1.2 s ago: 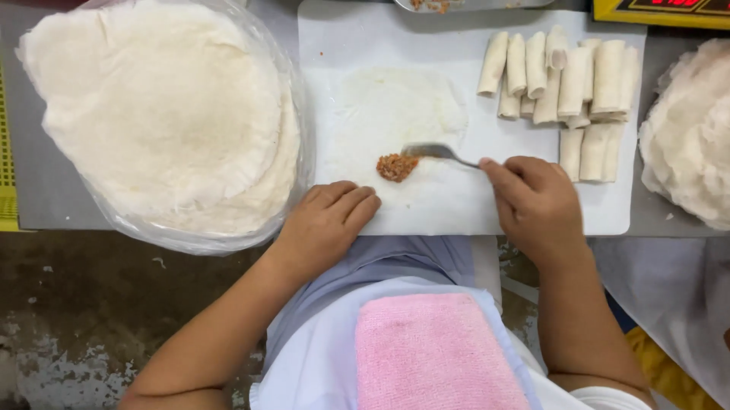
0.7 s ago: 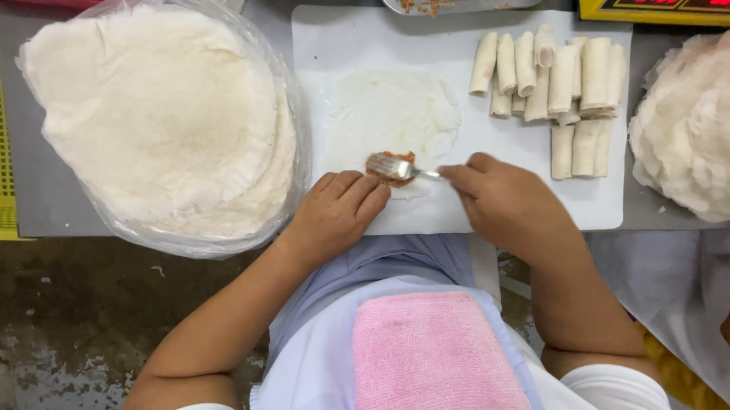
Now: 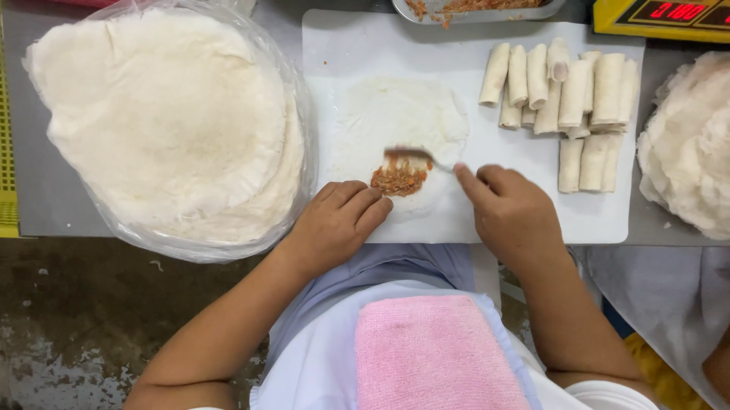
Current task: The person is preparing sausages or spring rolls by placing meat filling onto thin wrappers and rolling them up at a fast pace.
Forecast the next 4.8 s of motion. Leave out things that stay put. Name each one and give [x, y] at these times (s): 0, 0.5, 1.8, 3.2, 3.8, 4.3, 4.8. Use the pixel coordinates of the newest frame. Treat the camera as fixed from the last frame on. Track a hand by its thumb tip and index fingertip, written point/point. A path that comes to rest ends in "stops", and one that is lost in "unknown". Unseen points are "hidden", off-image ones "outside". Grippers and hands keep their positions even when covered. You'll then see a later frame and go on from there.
metal fork: [430, 158] hidden [567, 15] stops
thin spring roll wrapper: [399, 139] [405, 131] [402, 121] [408, 118] [408, 119] [404, 139] [409, 191]
portion of orange meat filling: [398, 180] [406, 162] hidden hidden hidden hidden hidden
left hand: [380, 209]/[388, 198] [377, 136]/[389, 130] [368, 154]/[365, 157] [393, 153]/[402, 145] [400, 125]/[397, 124] [396, 162]/[398, 157] [400, 215]/[402, 207]

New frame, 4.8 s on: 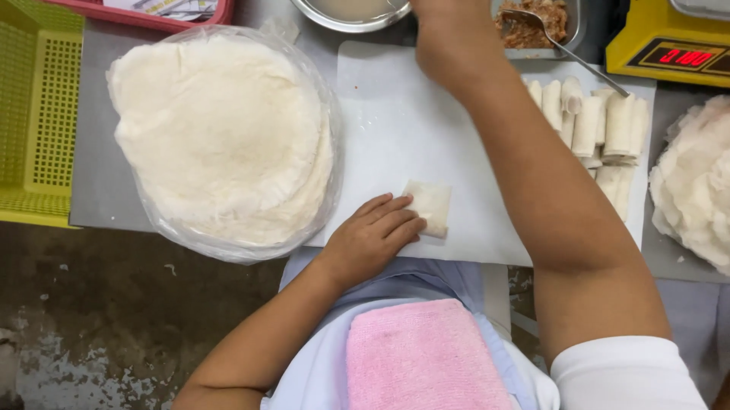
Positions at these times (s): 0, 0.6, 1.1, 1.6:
right hand: [444, 28]/[413, 5] [467, 202]/[411, 183] [488, 210]/[424, 189] [478, 219]/[448, 190]

